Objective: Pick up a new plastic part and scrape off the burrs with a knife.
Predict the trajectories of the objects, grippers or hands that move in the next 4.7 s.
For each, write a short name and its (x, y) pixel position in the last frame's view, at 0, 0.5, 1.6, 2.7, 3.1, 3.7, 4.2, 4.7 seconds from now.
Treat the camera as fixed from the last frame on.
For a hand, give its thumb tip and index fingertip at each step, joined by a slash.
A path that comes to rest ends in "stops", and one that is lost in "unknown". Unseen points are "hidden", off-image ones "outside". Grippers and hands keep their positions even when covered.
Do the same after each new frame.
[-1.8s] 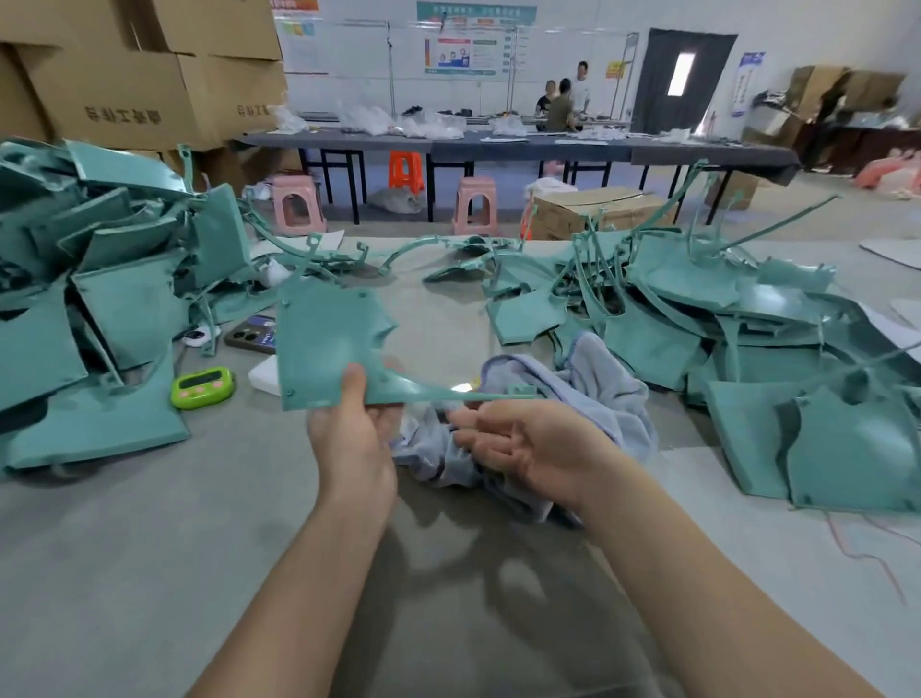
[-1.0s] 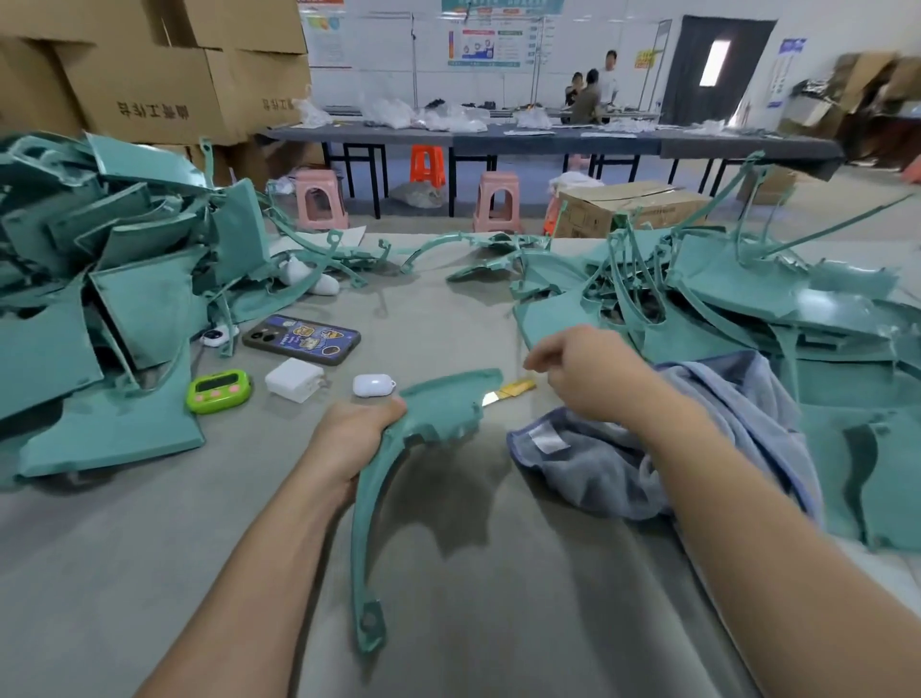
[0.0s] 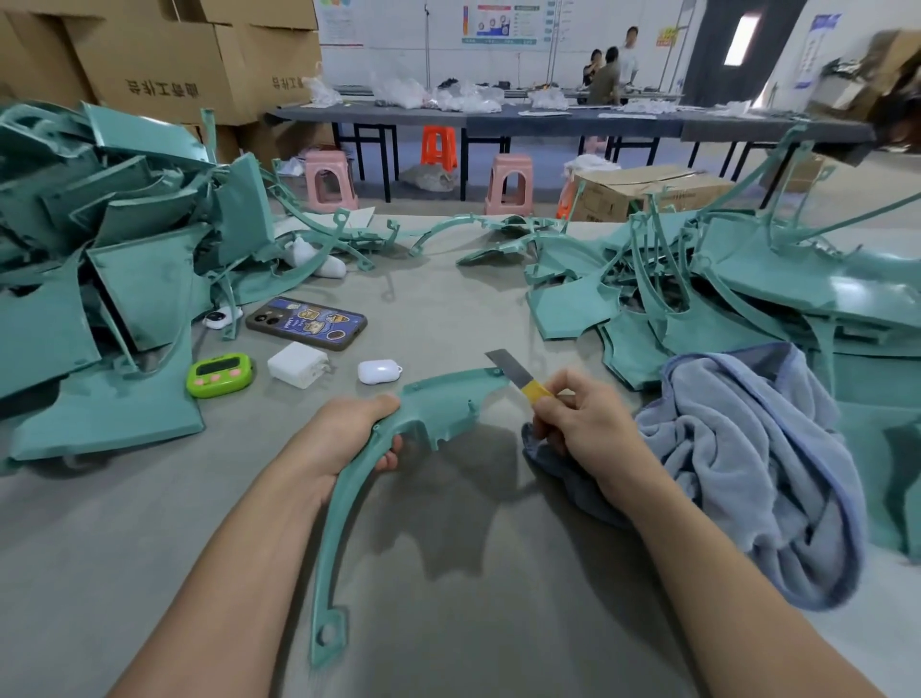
teal plastic part with curved arm: (436, 404) (430, 399) (435, 402) (413, 374) (364, 251) (458, 368) stops
yellow-handled knife: (528, 384) (530, 371) (510, 376) (539, 365) (540, 357) (525, 364) (547, 344) (502, 359)
left hand: (398, 403)/(400, 427) (393, 397)/(394, 424) (389, 395)/(391, 422) (401, 388)/(412, 357) (377, 314)/(361, 242) (439, 393)/(446, 370) (431, 386)/(432, 376) (438, 383)/(440, 380)
right hand: (537, 400)/(540, 413) (541, 393)/(545, 402) (527, 399)/(526, 421) (549, 395)/(544, 407) (551, 391)/(546, 404) (541, 382)/(535, 406) (554, 369)/(542, 393) (516, 381)/(509, 403)

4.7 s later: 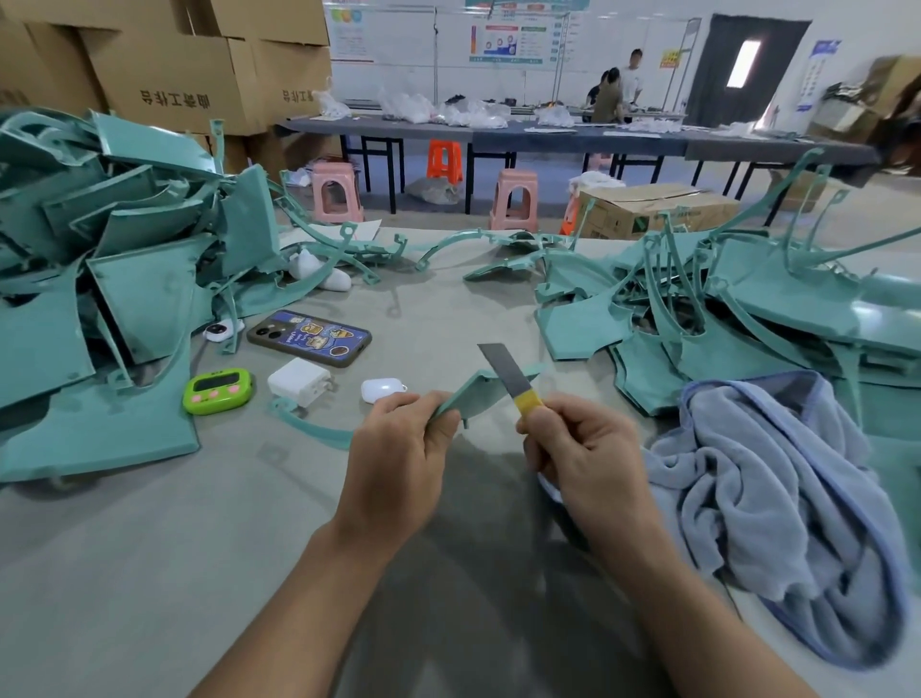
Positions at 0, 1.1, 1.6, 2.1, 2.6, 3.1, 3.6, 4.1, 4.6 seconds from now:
teal plastic part with curved arm: (472, 394) (474, 399) (473, 393) (479, 396) (529, 410) (469, 393) (476, 418) (487, 412) (475, 419)
yellow-handled knife: (521, 391) (544, 376) (550, 393) (563, 366) (591, 357) (527, 394) (527, 411) (538, 390) (542, 396)
left hand: (446, 407)/(448, 403) (444, 404)/(434, 426) (441, 396)/(426, 427) (446, 400)/(439, 423) (440, 388)/(401, 346) (480, 428)/(474, 404) (454, 433)/(440, 384) (449, 450)/(480, 380) (460, 437)/(460, 392)
right hand: (528, 408)/(521, 431) (548, 389)/(534, 399) (550, 408)/(531, 434) (550, 384)/(536, 402) (580, 377)/(573, 382) (524, 417)/(511, 426) (528, 430)/(514, 443) (529, 411)/(521, 426) (554, 408)/(562, 439)

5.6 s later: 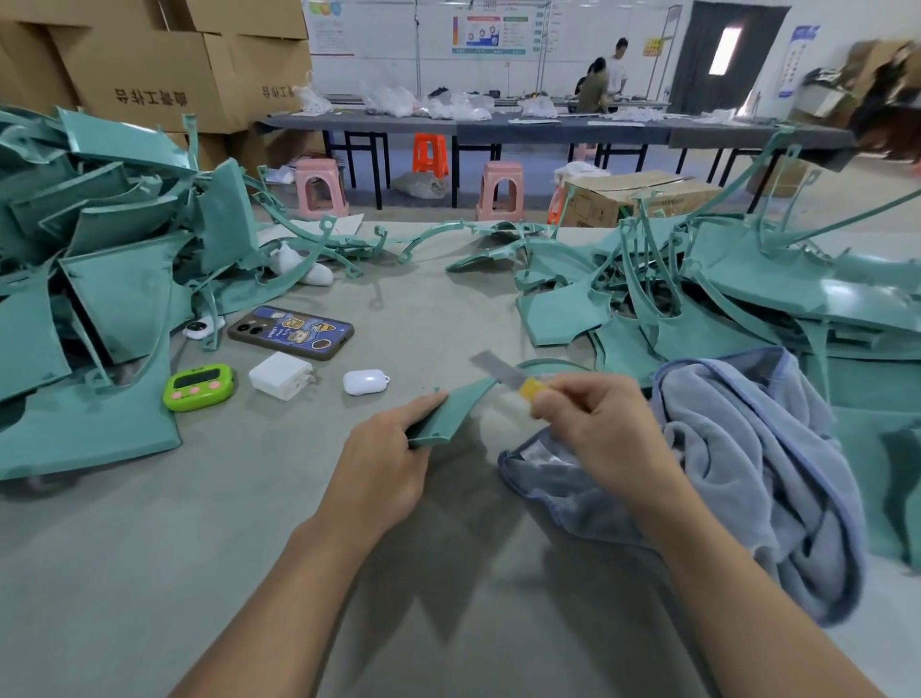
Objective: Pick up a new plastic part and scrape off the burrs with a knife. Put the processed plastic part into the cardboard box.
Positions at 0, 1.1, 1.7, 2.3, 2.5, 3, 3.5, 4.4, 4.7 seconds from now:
teal plastic part with curved arm: (453, 412) (446, 411) (444, 413) (444, 411) (443, 412) (389, 367) (426, 405) (453, 469) (441, 409)
yellow-handled knife: (522, 383) (604, 375) (585, 385) (617, 377) (539, 377) (595, 358) (591, 380) (585, 425) (585, 425)
left hand: (416, 435)/(444, 387) (422, 431)/(442, 391) (423, 431)/(443, 391) (422, 431)/(440, 390) (423, 429)/(439, 389) (387, 379)/(385, 397) (397, 374)/(407, 394) (422, 420)/(444, 395) (406, 403)/(426, 383)
right hand: (531, 398)/(535, 422) (606, 381)/(595, 419) (592, 393)/(581, 420) (625, 378)/(611, 412) (552, 383)/(551, 421) (597, 375)/(591, 401) (526, 389)/(514, 412) (487, 440)/(466, 435) (442, 470)/(453, 385)

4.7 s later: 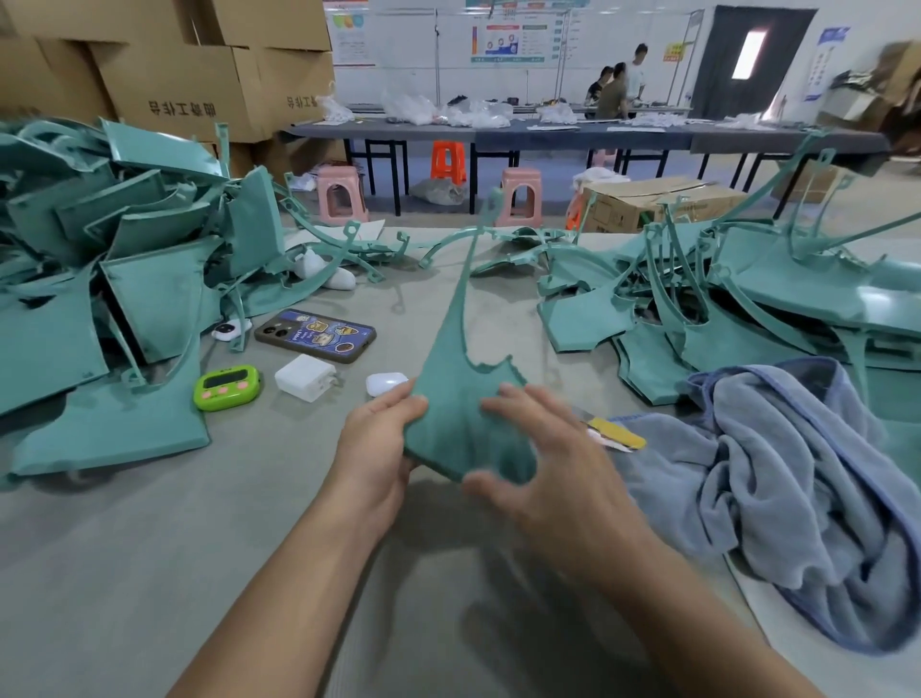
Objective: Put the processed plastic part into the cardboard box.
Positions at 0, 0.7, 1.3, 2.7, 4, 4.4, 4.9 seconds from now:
teal plastic part with curved arm: (465, 413) (483, 439) (481, 495) (510, 451) outside hidden hidden
left hand: (429, 406)/(449, 387) (450, 405)/(466, 397) (459, 384)/(463, 416) (469, 405)/(465, 441) (910, 520)/outside unknown
right hand: (465, 475)/(477, 389) (502, 450)/(492, 438) (508, 425)/(507, 448) (519, 450)/(506, 429) outside unknown

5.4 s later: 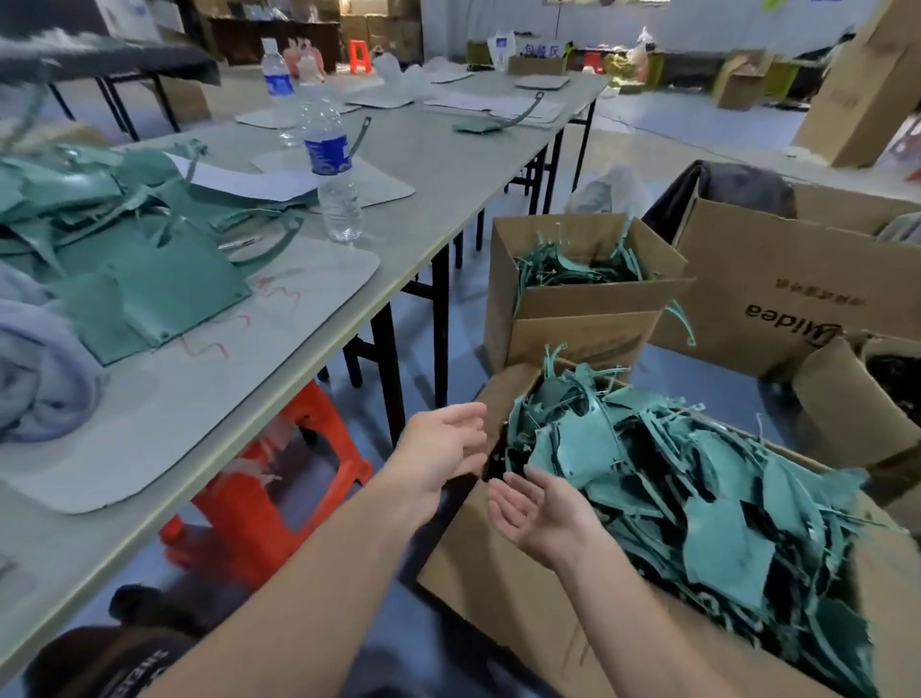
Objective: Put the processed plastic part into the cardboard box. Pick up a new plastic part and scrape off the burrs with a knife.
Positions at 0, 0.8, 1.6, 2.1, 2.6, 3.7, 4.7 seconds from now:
left hand: (481, 440)/(485, 413) outside outside outside outside outside outside
right hand: (520, 471)/(500, 480) outside outside outside outside outside outside

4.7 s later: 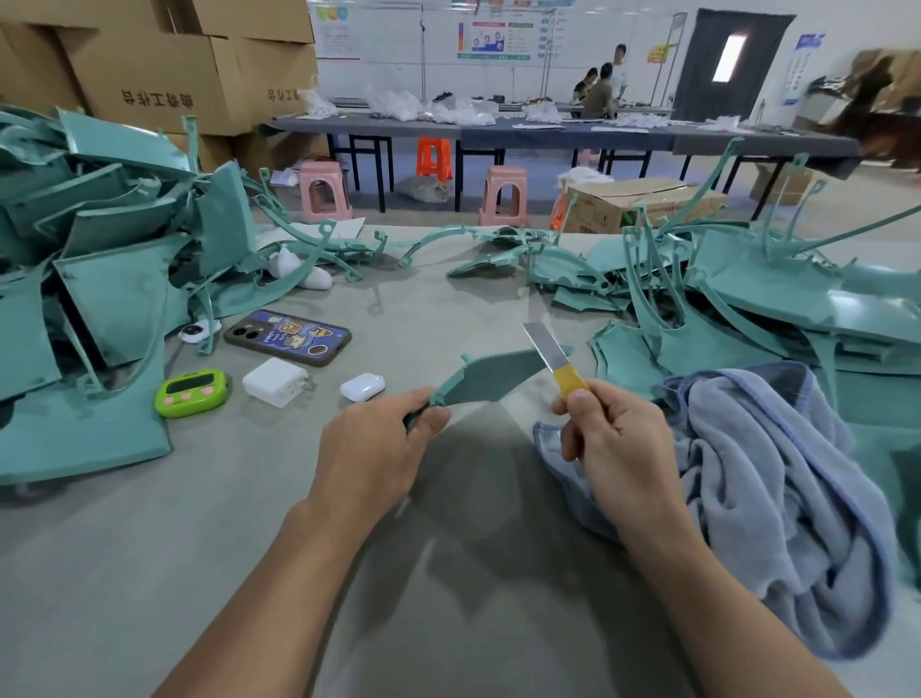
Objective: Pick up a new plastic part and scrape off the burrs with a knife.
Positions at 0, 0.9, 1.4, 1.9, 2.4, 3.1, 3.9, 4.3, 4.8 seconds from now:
teal plastic part with curved arm: (492, 376) (509, 386) (516, 397) (506, 388) (503, 388) (509, 388) (501, 379) stops
yellow-handled knife: (563, 371) (621, 396) (614, 402) (597, 381) (518, 396) (570, 378) (499, 411) (513, 402) (573, 381)
right hand: (577, 391)/(558, 422) (630, 415)/(632, 445) (621, 426)/(629, 452) (610, 418)/(616, 439) (532, 412)/(559, 454) (580, 393)/(592, 445) (518, 426)/(540, 462) (526, 418)/(539, 452) (575, 402)/(585, 450)

